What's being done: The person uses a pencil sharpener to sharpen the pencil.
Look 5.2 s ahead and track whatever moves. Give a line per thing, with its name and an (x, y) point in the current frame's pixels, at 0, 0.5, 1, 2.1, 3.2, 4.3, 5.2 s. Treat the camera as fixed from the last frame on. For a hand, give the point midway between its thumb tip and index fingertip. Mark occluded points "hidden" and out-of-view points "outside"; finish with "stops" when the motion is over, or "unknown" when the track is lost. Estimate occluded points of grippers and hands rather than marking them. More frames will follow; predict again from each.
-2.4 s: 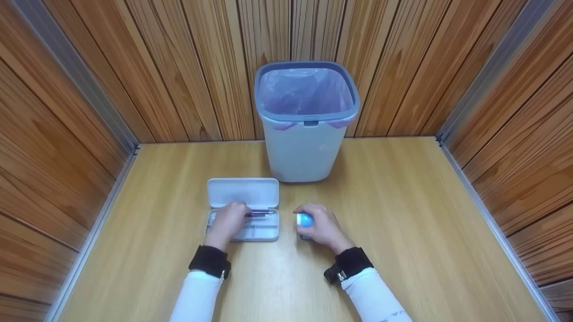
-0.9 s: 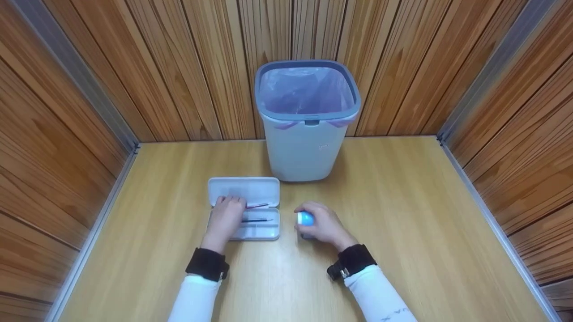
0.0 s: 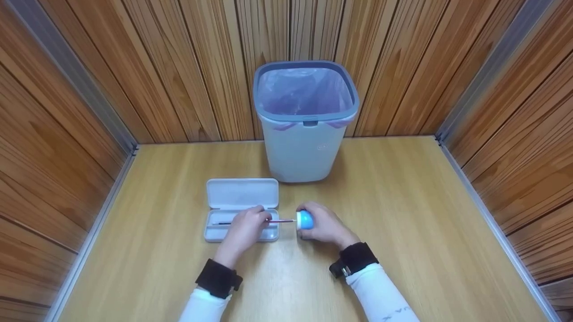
red striped pencil: (272, 221) (280, 220) (281, 220) (286, 221) (289, 220) (289, 221) (272, 221)
left hand: (275, 221) (280, 222) (282, 222) (287, 221) (289, 221) (295, 218) (321, 219)
right hand: (301, 222) (305, 222) (305, 223) (304, 223) (304, 225) (314, 213) (333, 229)

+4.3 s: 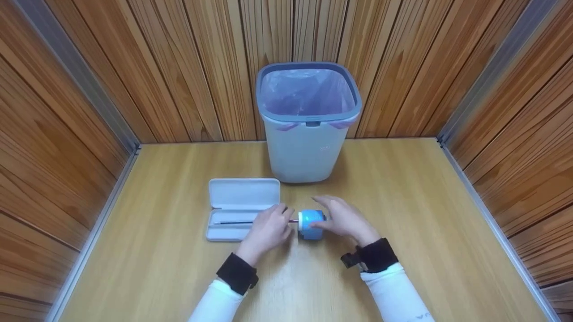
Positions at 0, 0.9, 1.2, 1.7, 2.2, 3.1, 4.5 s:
red striped pencil: (291, 221) (275, 220) stops
left hand: (297, 219) (322, 220) stops
right hand: (315, 213) (335, 230) (335, 227) (336, 220) (336, 214) (335, 206) (334, 220)

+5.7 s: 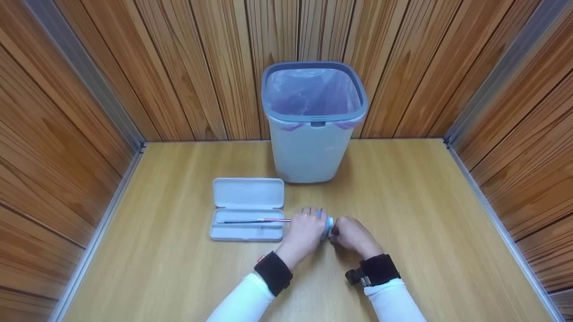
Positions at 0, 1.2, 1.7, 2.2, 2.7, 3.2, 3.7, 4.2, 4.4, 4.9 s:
right hand: (337, 238) (339, 244) (340, 238) (341, 232) (341, 224) (340, 219) (341, 211) stops

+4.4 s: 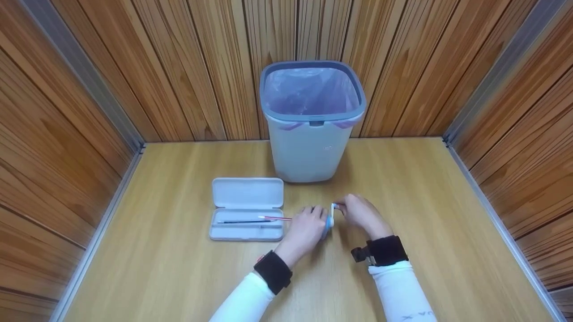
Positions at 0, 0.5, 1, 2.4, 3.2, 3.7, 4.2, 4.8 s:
right hand: (339, 207) (339, 208) (336, 216) (338, 240) (338, 243) (341, 239) (342, 228) (340, 215)

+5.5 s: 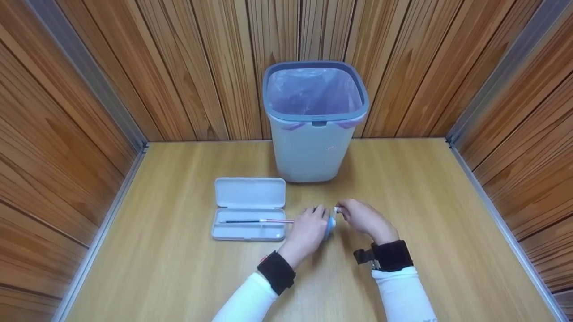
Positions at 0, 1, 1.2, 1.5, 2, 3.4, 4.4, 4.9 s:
right hand: (341, 211) (340, 207) (341, 208) (341, 208) (342, 217) (341, 232) (343, 238) (343, 230)

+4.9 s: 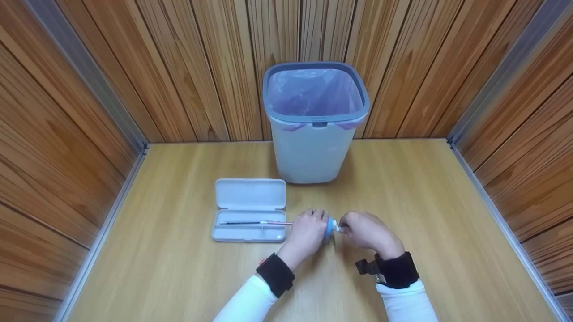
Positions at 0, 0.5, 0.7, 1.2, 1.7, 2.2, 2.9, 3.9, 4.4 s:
right hand: (344, 232) (343, 222) (343, 215) (341, 210) (340, 210) (340, 218) (343, 233) (343, 239) (344, 230)

